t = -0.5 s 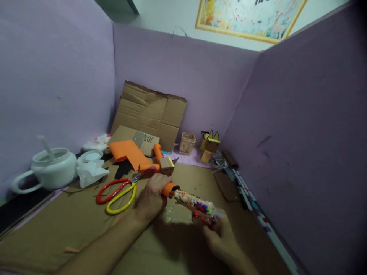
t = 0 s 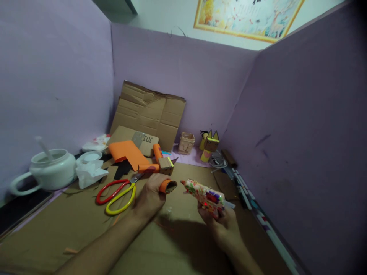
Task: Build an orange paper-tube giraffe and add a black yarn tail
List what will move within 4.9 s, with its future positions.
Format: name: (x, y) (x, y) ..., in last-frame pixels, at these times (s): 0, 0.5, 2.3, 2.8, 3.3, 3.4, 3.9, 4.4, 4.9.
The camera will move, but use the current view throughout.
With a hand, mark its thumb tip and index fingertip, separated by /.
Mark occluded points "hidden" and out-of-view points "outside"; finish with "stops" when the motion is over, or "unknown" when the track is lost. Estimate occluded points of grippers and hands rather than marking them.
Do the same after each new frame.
floral hot glue gun: (206, 196) (201, 199) (195, 189) stops
short orange paper tube: (167, 186) (167, 188) (128, 164) (124, 164) (121, 163) (121, 164) (122, 165) (155, 181) (160, 183)
orange paper-tube giraffe body: (159, 160) (159, 160) (159, 160) (153, 158) (158, 155) (161, 158) (172, 169) (212, 174) (201, 182)
left hand: (164, 187)/(171, 183) (166, 187)/(173, 184) (143, 167)/(139, 165) (135, 165)/(131, 163) (133, 164)/(130, 162) (136, 165)/(131, 163) (136, 165)/(130, 161) (161, 185)/(159, 181) (161, 193)/(160, 186)
right hand: (199, 207)/(200, 212) (195, 210)/(193, 207) (176, 165)/(179, 168) (159, 162)/(160, 162) (162, 164)/(178, 153) (166, 165)/(184, 152) (182, 181)/(201, 162) (229, 184)/(229, 172) (215, 190)/(218, 178)

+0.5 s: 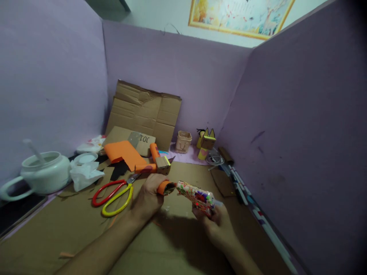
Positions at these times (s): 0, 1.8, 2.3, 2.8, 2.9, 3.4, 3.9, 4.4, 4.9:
floral hot glue gun: (198, 197) (192, 188) stops
short orange paper tube: (165, 187) (124, 165) (120, 165) (116, 164) (117, 165) (118, 166) (152, 181) (157, 183) (155, 185)
orange paper-tube giraffe body: (157, 159) (157, 159) (150, 158) (155, 155) (158, 157) (168, 169) (208, 172) (198, 180) (197, 182)
left hand: (164, 187)/(170, 184) (139, 167)/(135, 165) (131, 166)/(127, 164) (129, 164)/(126, 163) (132, 165)/(127, 164) (132, 166)/(126, 162) (158, 185)/(156, 181) (159, 192)/(157, 185) (159, 197)/(155, 176)
right hand: (192, 209)/(191, 205) (173, 164)/(176, 167) (156, 162)/(157, 162) (159, 163)/(174, 152) (163, 165)/(180, 151) (178, 180)/(197, 160) (225, 182)/(225, 169) (212, 187)/(214, 176) (210, 188)/(213, 182)

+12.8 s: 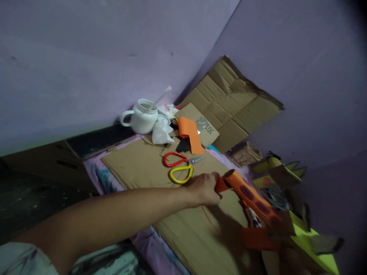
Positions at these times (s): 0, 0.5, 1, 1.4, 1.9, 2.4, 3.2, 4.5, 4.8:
short orange paper tube: (221, 184) (220, 183) (231, 175) (298, 152) (290, 150) (297, 151) (300, 193) (294, 193) (307, 203)
orange paper-tube giraffe body: hidden (271, 220) (283, 219) (291, 206) (276, 207) (262, 194) (260, 220) (279, 224) (295, 233)
left hand: (220, 199)/(218, 186) (221, 199)/(219, 183) (235, 189)/(231, 174) (324, 163)/(291, 139) (318, 187)/(292, 163) (284, 199)/(271, 185) (267, 229)/(263, 224) (315, 207)/(284, 193) (341, 223)/(310, 212)

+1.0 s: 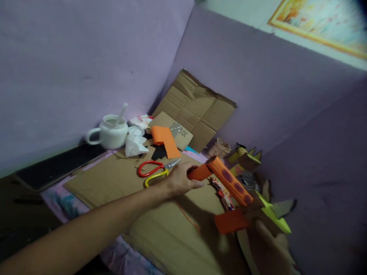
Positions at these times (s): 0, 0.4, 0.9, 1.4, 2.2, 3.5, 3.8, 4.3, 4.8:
short orange paper tube: (200, 173) (234, 144) (234, 143) (239, 143) (245, 176) (239, 178) (246, 183) (245, 184) (242, 188)
orange paper-tube giraffe body: (247, 201) (241, 189) (233, 192) (222, 184) (215, 207) (231, 207) (240, 211) (238, 209) (236, 207)
left hand: (204, 185)/(201, 171) (248, 150)/(230, 135) (252, 169)/(237, 153) (237, 184)/(229, 174) (222, 213)/(224, 210) (249, 186)/(232, 179) (263, 193)/(246, 191) (257, 191)/(238, 188) (249, 192)/(236, 198)
right hand: (252, 217)/(250, 206) (249, 201)/(233, 192) (230, 204)/(224, 196) (242, 215)/(215, 228) (253, 218)/(238, 185) (236, 208)/(237, 192) (238, 210)/(238, 193) (239, 209)/(243, 197) (236, 210)/(240, 195)

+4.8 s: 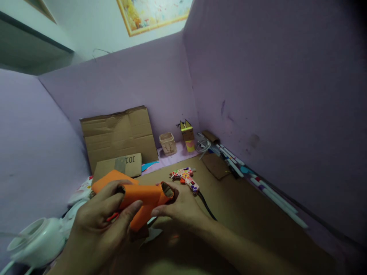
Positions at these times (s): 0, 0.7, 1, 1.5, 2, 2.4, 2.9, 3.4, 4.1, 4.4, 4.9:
short orange paper tube: (140, 196) (139, 197) (139, 199) (141, 199) (145, 191) (157, 180) (160, 173) stops
orange paper-tube giraffe body: (139, 220) (140, 222) (140, 223) (141, 222) (145, 215) (138, 214) (137, 211) (140, 206) (141, 208) stops
left hand: (134, 201)/(133, 213) (138, 205)/(140, 211) (139, 204)/(144, 203) (138, 204)/(143, 203) (146, 197)/(143, 193) (98, 199)/(106, 192) (124, 241)/(129, 212) (134, 233)/(129, 210) unknown
right hand: (149, 217)/(153, 196) (147, 219)/(154, 198) (147, 220)/(154, 200) (148, 220)/(153, 198) (152, 211)/(157, 194) (159, 198)/(162, 184) (161, 192)/(165, 184) (162, 222)/(148, 220) (157, 211)/(147, 205) (168, 205)/(159, 195) (169, 200)/(170, 168)

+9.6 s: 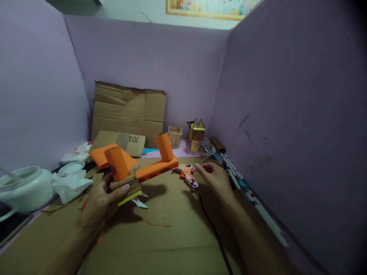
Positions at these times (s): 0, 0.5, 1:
floral hot glue gun: (187, 173) (187, 167) (192, 163)
short orange paper tube: (165, 147) (153, 145) (155, 146)
orange paper-tube giraffe body: (141, 175) (134, 172) (134, 173)
left hand: (134, 186)/(126, 171) (126, 183)/(119, 172) (127, 183)/(119, 172)
right hand: (193, 164)/(196, 169) (186, 175)/(190, 174) (189, 178)/(189, 170)

